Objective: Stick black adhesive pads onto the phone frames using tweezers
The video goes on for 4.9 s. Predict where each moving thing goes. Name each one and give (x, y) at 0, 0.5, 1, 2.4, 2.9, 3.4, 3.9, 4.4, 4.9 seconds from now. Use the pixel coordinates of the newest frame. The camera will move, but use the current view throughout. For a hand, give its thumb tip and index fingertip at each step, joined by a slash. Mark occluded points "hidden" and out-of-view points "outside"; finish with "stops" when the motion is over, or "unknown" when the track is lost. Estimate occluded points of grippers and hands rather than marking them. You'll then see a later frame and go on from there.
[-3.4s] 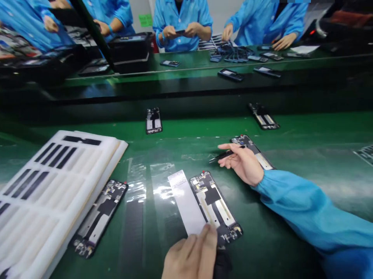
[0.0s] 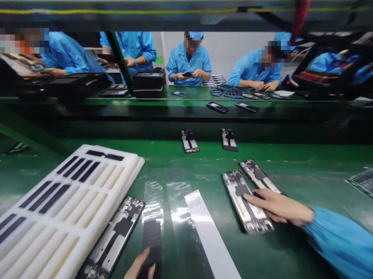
black tweezers: hidden (181, 194) (171, 206) (189, 215) (190, 214) (194, 217) (198, 219) (220, 171) (209, 193)
bunch of black plastic covers: hidden (154, 248) hidden (155, 257) (157, 254) (156, 249) (162, 247) (153, 248) (153, 236)
black and silver phone frame: (246, 201) (246, 215) (246, 231) stops
right hand: (242, 198)/(250, 205) (180, 173)/(177, 197) (164, 202)/(164, 211) (185, 209)/(179, 222) (187, 208)/(180, 222) (190, 215)/(181, 220) (195, 221)/(180, 226) (216, 169)/(209, 179) (206, 188)/(206, 201)

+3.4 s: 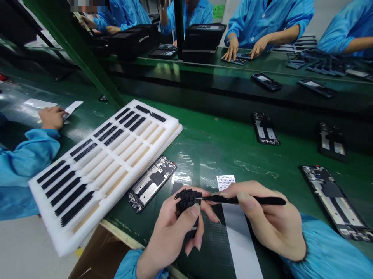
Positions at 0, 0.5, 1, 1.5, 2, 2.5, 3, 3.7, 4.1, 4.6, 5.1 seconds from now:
black tweezers: (242, 200) (254, 207) (303, 163) (250, 181) (253, 160) (222, 155) (231, 192) (239, 209) (240, 209) (264, 219) (267, 220)
bunch of black plastic covers: (188, 208) (195, 210) (184, 206) (184, 196) (183, 188) (183, 181) hidden hidden hidden (217, 226) (223, 225)
left hand: (202, 201)/(207, 196) (211, 205)/(216, 204) (196, 201)/(200, 194) (198, 214)/(219, 192) (189, 196)/(204, 178) (172, 183)/(186, 164) (178, 232)/(198, 217) (182, 244)/(208, 219) (183, 244)/(209, 218) (225, 230)/(231, 222) (232, 231)/(241, 221)
right hand: (237, 196)/(223, 196) (246, 206)/(227, 203) (294, 159)/(272, 167) (250, 175)/(242, 188) (246, 155)/(238, 166) (218, 148)/(213, 160) (229, 186)/(224, 203) (240, 208)/(229, 208) (238, 209)/(228, 209) (268, 215)/(247, 214) (272, 213)/(251, 215)

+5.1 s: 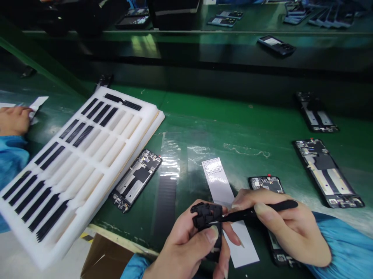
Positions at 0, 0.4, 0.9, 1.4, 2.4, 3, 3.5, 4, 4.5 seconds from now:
black tweezers: (254, 212) (256, 214) (235, 167) (238, 168) (229, 159) (298, 179) (294, 182) (316, 174) (331, 186)
bunch of black plastic covers: (207, 222) (207, 221) (194, 182) (198, 183) hidden (199, 189) (212, 198) hidden hidden
black and silver phone frame: (274, 219) (274, 219) (274, 219) (274, 219) (274, 219) (274, 219) (274, 219) (284, 219) (286, 215)
left hand: (216, 227)/(226, 216) (212, 217)/(223, 212) (188, 199)/(209, 179) (189, 202)/(209, 177) (192, 200)/(208, 179) (205, 191)/(205, 181) (220, 199)/(222, 187) (266, 243)/(278, 232) (293, 259)/(300, 249)
right hand: (259, 205)/(236, 208) (261, 210)/(238, 205) (233, 163)/(225, 170) (236, 166)/(227, 167) (226, 154)/(218, 162) (298, 175)/(276, 188) (295, 177)/(274, 185) (330, 167)/(300, 165) (339, 176)/(304, 176)

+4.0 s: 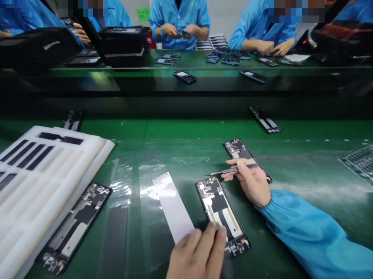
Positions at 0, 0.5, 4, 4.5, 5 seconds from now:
black tweezers: (234, 170) (241, 176) (188, 192) (164, 182) (138, 186)
bunch of black plastic covers: hidden hidden (128, 224) (123, 226) (119, 229)
black and silver phone frame: (221, 215) (223, 211) (148, 130) stops
left hand: (210, 247)/(221, 231) (235, 253)/(242, 240) (123, 225)/(134, 208) (110, 256)/(135, 227) (107, 252)/(125, 219)
right hand: (238, 163)/(226, 164) (240, 168)/(228, 173) (194, 149)/(184, 176) (153, 182)/(162, 190) (131, 182)/(136, 194)

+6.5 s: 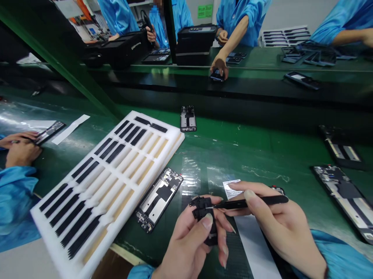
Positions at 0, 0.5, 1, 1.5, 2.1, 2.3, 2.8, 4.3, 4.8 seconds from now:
black tweezers: (249, 203) (250, 206) (263, 215) (262, 224) (264, 216) (291, 232) (293, 238) (277, 191) (278, 189)
bunch of black plastic covers: (204, 216) (204, 216) (208, 238) (211, 239) (215, 240) (234, 241) (249, 248) hidden hidden
left hand: (211, 215)/(219, 201) (207, 207)/(219, 203) (202, 237)/(210, 217) (204, 252)/(226, 230) (220, 236)/(224, 222) (242, 240)/(246, 228) (256, 250)/(264, 245) (217, 213)/(238, 195) (219, 214)/(240, 196)
right hand: (244, 193)/(230, 211) (242, 201)/(226, 193) (261, 207)/(259, 227) (257, 221)/(251, 225) (260, 212)/(248, 223) (285, 221)/(262, 227) (286, 232)/(261, 219) (275, 187)/(264, 193) (271, 186)/(260, 190)

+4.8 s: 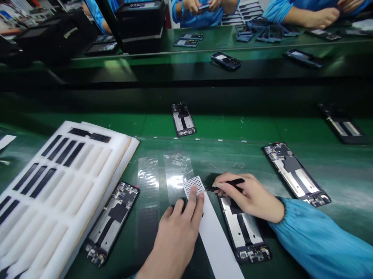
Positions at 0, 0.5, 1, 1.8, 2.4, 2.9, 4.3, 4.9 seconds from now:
black tweezers: (227, 184) (223, 180) (237, 178) (245, 177) (254, 165) (257, 164) (251, 204) hidden
bunch of black plastic covers: hidden hidden hidden (180, 205) (231, 245) hidden (143, 214) (160, 222)
black and silver phone frame: (242, 223) (242, 223) (242, 223) (242, 223) (242, 223) (240, 214) (237, 214) (194, 123)
black and silver phone frame: (183, 119) (183, 119) (183, 119) (183, 119) (183, 119) (183, 119) (183, 119) (210, 113)
left hand: (182, 220)/(202, 195) (181, 217)/(200, 195) (179, 217)/(199, 194) (182, 201)/(193, 208) (214, 241)/(230, 225) (257, 266)/(263, 248) (149, 214)/(151, 198) (160, 222)/(164, 206)
right hand: (219, 184)/(213, 189) (217, 178)/(206, 177) (234, 172)/(228, 187) (240, 174)/(232, 185) (256, 160)/(240, 164) (262, 157)/(241, 162) (249, 205)/(254, 211) (208, 118)/(220, 115)

